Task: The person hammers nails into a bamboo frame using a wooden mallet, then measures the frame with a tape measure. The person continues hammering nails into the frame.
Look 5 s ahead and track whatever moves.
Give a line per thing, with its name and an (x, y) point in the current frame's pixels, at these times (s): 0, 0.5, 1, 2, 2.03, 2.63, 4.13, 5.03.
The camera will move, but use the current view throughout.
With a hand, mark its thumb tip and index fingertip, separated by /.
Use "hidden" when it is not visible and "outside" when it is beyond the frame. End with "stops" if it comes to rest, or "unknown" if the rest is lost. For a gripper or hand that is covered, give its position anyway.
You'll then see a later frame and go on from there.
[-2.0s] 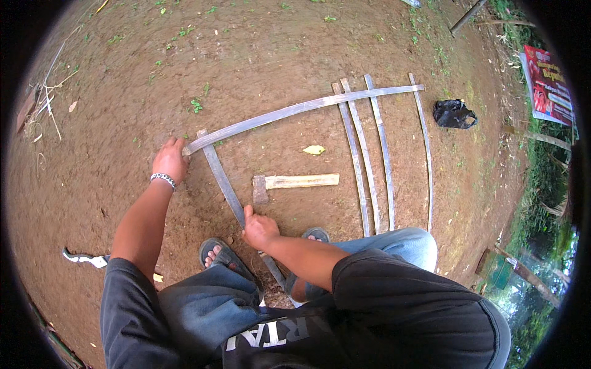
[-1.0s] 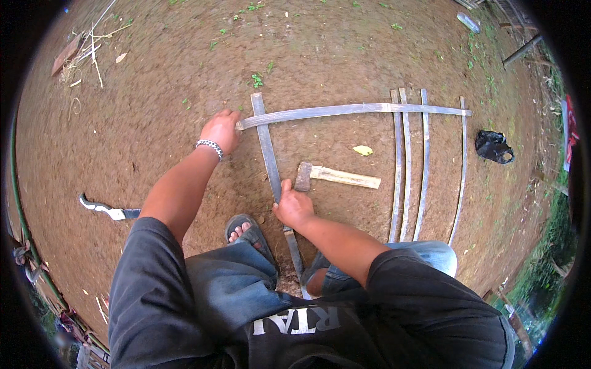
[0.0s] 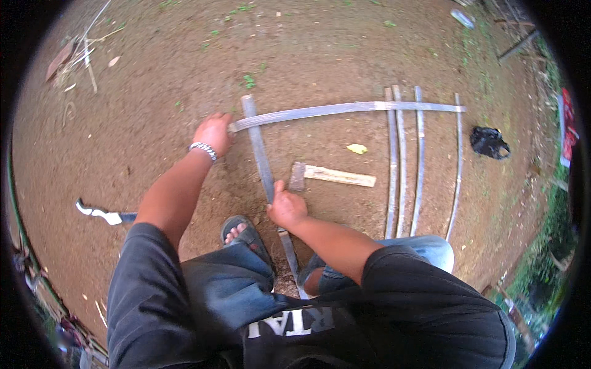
green tape measure: hidden hidden hidden hidden hidden (156, 265) (273, 193) (349, 269)
left hand: (228, 136)/(227, 121) (230, 136)/(228, 120) (225, 137)/(221, 129) (236, 135)/(234, 120) (236, 135)/(234, 120) (215, 202)/(205, 193) (274, 221)/(263, 157) (361, 282)/(365, 234)
right hand: (271, 205)/(280, 191) (265, 207)/(275, 191) (265, 207)/(274, 187) (276, 206)/(282, 188) (278, 206)/(284, 188) (318, 207)/(323, 184) (287, 220)/(281, 184) (418, 226)/(422, 201)

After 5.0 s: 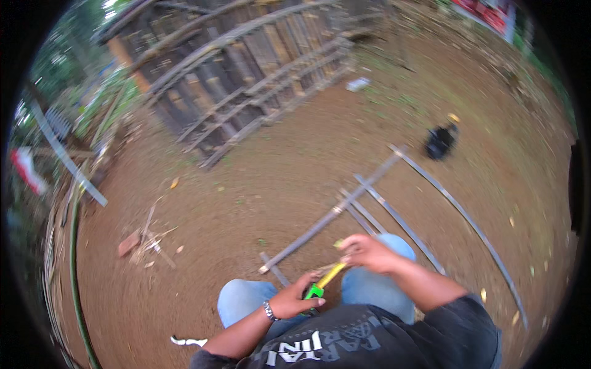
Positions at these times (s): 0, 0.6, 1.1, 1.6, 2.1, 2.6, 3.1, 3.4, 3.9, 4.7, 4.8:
green tape measure: (314, 293) (275, 292) (215, 304) (233, 291) (248, 286) (250, 284) (250, 287) (253, 281) stops
left hand: (325, 298)/(323, 278) (294, 289)/(293, 281) (228, 309)/(233, 292) (238, 292)/(241, 285) (253, 287)/(257, 280) (254, 285)/(258, 278) (256, 286)/(259, 280) (261, 280)/(263, 273) stops
right hand: (349, 258)/(346, 246) (372, 202)/(370, 209) (395, 161)/(391, 161) (350, 200)/(347, 203) (357, 199)/(353, 201) (357, 199)/(352, 201) (355, 200)/(351, 201) (359, 205)/(358, 208) (352, 236)/(354, 239) (345, 256)/(348, 257) (345, 260)/(349, 261)

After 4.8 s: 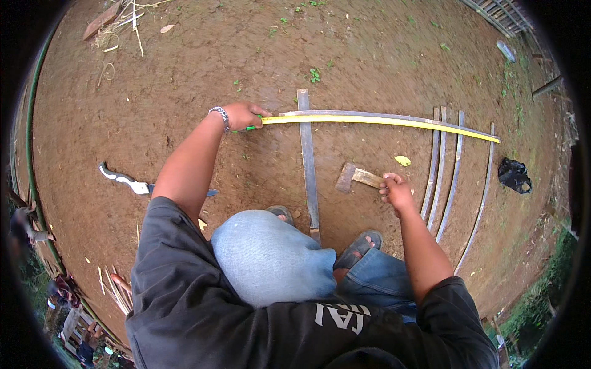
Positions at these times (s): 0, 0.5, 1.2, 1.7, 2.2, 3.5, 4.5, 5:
long bamboo slat: (314, 218) (315, 218) (320, 221) (340, 218) (342, 216) (393, 220) (393, 220) (389, 226)
wooden-handled hatchet: (369, 179) (369, 179) (369, 179) (369, 179) (369, 179) (374, 181) (417, 183) (417, 183)
right hand: (383, 176)/(382, 176) (315, 208)/(325, 195) (307, 205)/(321, 188) (329, 204)/(342, 190) (327, 204)/(341, 189) (365, 198)/(369, 185) (370, 207)/(381, 190) (354, 213)/(369, 187)

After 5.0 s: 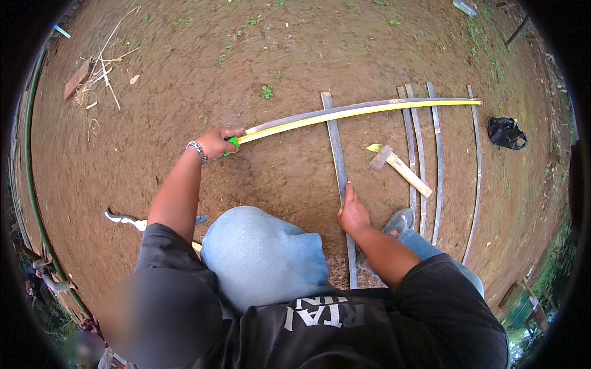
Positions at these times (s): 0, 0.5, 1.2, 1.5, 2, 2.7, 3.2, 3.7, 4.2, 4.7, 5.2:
long bamboo slat: (348, 220) (336, 215) (333, 216) stops
right hand: (342, 211)/(352, 183) (339, 211)/(343, 184) (331, 216)/(340, 186) (332, 217)/(340, 186) (331, 217)/(341, 186) (331, 215)/(340, 187) (330, 216)/(340, 187) (334, 212)/(341, 187) (334, 211)/(341, 186) (329, 214)/(339, 186) (329, 215)/(339, 186)

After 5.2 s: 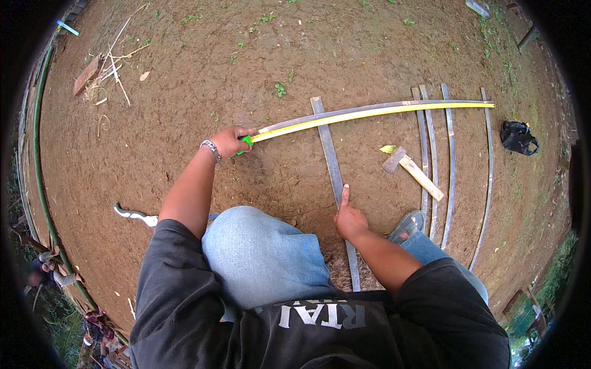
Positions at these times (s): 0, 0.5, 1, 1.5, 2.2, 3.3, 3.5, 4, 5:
green tape measure: (245, 144) (245, 143) (245, 143) (247, 142) (244, 143) (234, 151) (218, 157) (191, 200) (210, 200)
left hand: (249, 149)/(255, 134) (249, 149)/(255, 134) (248, 150)/(254, 135) (250, 149)/(256, 134) (246, 150)/(253, 134) (235, 150)/(224, 125) (219, 157)/(202, 136) (205, 193)/(181, 196) (332, 169)/(310, 140)
right hand: (339, 215)/(350, 186) (337, 216)/(350, 186) (338, 214)/(350, 186) (338, 214)/(350, 187) (340, 219)/(334, 189) (347, 219)/(335, 188) (347, 218)/(336, 188) (348, 217)/(333, 188) (349, 203)/(326, 188)

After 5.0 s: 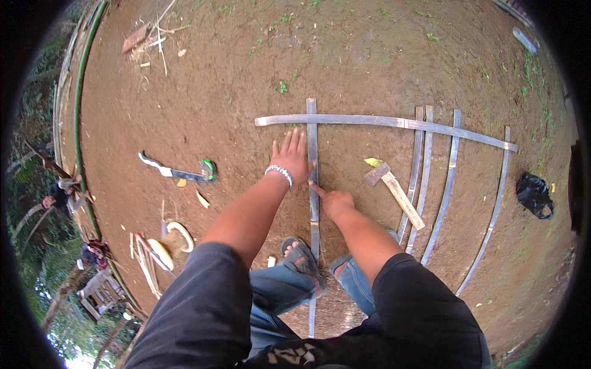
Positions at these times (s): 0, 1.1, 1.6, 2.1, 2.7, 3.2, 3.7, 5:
black plastic bag: (535, 195) (535, 195) (540, 199) (537, 196) (509, 194) (483, 182) (485, 185) (470, 202)
left hand: (313, 167)/(301, 137) (316, 155)/(308, 117) (306, 158)/(302, 117) stops
right hand: (329, 204)/(313, 184) (419, 208)/(426, 180) (522, 193)/(531, 193) (531, 187)/(536, 187) (499, 215)/(506, 203) (474, 193)/(475, 195) (483, 187)/(485, 189) (349, 149)/(350, 147)

